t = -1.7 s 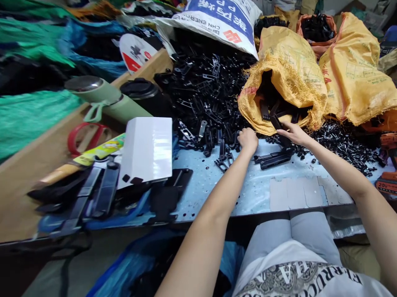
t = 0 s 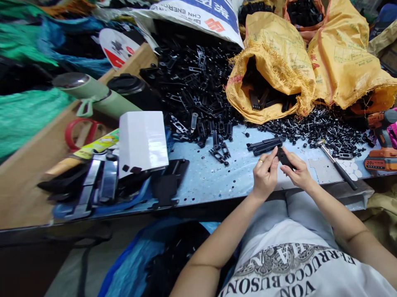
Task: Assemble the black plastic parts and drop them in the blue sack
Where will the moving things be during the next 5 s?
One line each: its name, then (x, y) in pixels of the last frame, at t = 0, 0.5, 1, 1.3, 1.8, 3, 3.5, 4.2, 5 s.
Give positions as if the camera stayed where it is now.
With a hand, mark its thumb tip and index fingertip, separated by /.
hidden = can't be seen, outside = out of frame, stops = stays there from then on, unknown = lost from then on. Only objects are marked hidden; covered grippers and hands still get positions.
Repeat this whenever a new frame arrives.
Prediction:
black plastic stand body: (285, 158) (286, 157) (285, 175) (278, 169) (268, 171) (273, 175) (281, 168) stops
long black plastic arm: hidden hidden hidden hidden (310, 175) (305, 173) (303, 173) (303, 173) (299, 176)
left hand: (276, 161)/(278, 149) (280, 155)/(283, 146) (280, 178)/(292, 172) (278, 169)/(284, 163) (282, 172)/(283, 165) (293, 181)/(288, 170) (252, 136)/(251, 134) (247, 136)/(246, 136) (270, 167)/(269, 168)
right hand: (281, 167)/(279, 147) (283, 164)/(284, 146) (334, 116)/(332, 116) (344, 110)/(342, 113) (305, 177)/(308, 171) (299, 177)/(300, 173) (303, 162)/(303, 157) (303, 157)/(300, 156) (297, 169)/(296, 168)

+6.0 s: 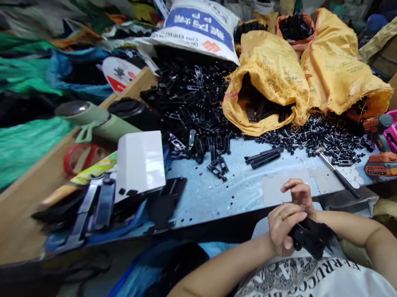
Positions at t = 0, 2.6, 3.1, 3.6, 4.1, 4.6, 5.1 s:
black plastic stand body: (308, 238) hidden hidden (272, 157) (264, 156) (268, 160) (268, 160)

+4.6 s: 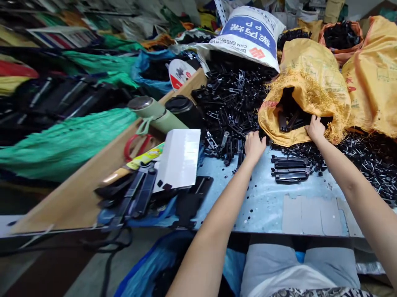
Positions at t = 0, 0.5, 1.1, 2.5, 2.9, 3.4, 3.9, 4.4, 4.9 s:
black slotted plastic plate: hidden (316, 125) (332, 205) (340, 189) stops
black plastic hinge link: hidden (249, 163) (298, 198) (312, 210) (315, 209) (316, 210) (307, 213) stops
left hand: (265, 138)/(260, 133) (252, 138)/(255, 135) (309, 192)/(304, 187) (315, 213)/(316, 208) (314, 214)/(315, 209) (311, 212)/(314, 213) (304, 217)/(303, 213) stops
right hand: (307, 128)/(311, 118) (317, 132)/(319, 127) (335, 210)/(336, 194) (319, 213)/(315, 204) (319, 214)/(315, 206) (320, 215)/(316, 209) (315, 211)/(313, 208) (313, 209)/(315, 211) (312, 209)/(316, 213)

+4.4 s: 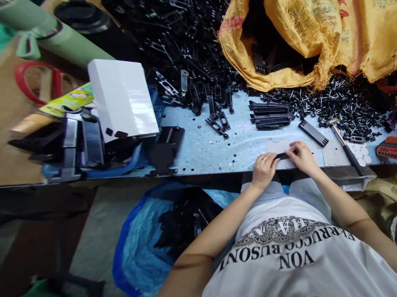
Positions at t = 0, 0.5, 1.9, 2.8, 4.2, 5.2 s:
black slotted plastic plate: (313, 134) (313, 134) (313, 134) (313, 134) (313, 134) (300, 143)
black plastic hinge link: (282, 155) (282, 155) (282, 154) (288, 152) (288, 152) (289, 140)
left hand: (278, 159)/(278, 156) (278, 159)/(277, 158) (276, 160)/(281, 156) (288, 154)/(287, 152) (294, 157)/(292, 152) (288, 145)/(290, 135)
right hand: (287, 152)/(290, 154) (287, 152)/(290, 155) (285, 150)/(291, 154) (290, 157)/(289, 148) (294, 148)/(288, 144) (297, 150)/(291, 133)

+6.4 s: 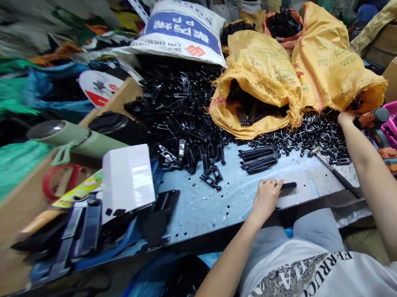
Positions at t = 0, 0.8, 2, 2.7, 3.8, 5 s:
long black plastic arm: hidden (307, 196) (306, 188) (307, 187) (301, 189) (306, 185)
left hand: (280, 190)/(285, 182) (279, 172)/(277, 170) (299, 194)/(293, 178) (266, 178)/(265, 180) (270, 185)/(269, 184) (300, 193)/(293, 182)
right hand: (342, 113)/(345, 112) (307, 185)/(295, 186) (308, 191)/(311, 184) (299, 175)/(302, 173) (298, 182)/(300, 181) (306, 189)/(297, 181)

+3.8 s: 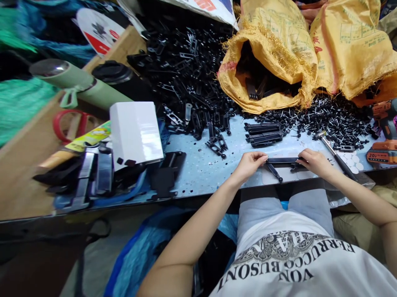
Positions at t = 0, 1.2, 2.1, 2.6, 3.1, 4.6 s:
black slotted plastic plate: (282, 161) (282, 165) (298, 233) (274, 164) (264, 146) (264, 146)
long black plastic arm: (300, 167) (304, 166) (315, 237) hidden hidden hidden
black slotted plastic plate: hidden hidden hidden hidden (260, 86) (292, 153)
left hand: (271, 158)/(270, 159) (298, 172)/(293, 160) (282, 216)/(288, 222) (284, 178)/(281, 160) (252, 128)/(244, 120) (284, 157)/(285, 144)
right hand: (298, 160)/(300, 160) (304, 169)/(296, 160) (317, 217)/(311, 222) (277, 140)/(276, 134) (256, 89)/(260, 90) (290, 159)/(286, 142)

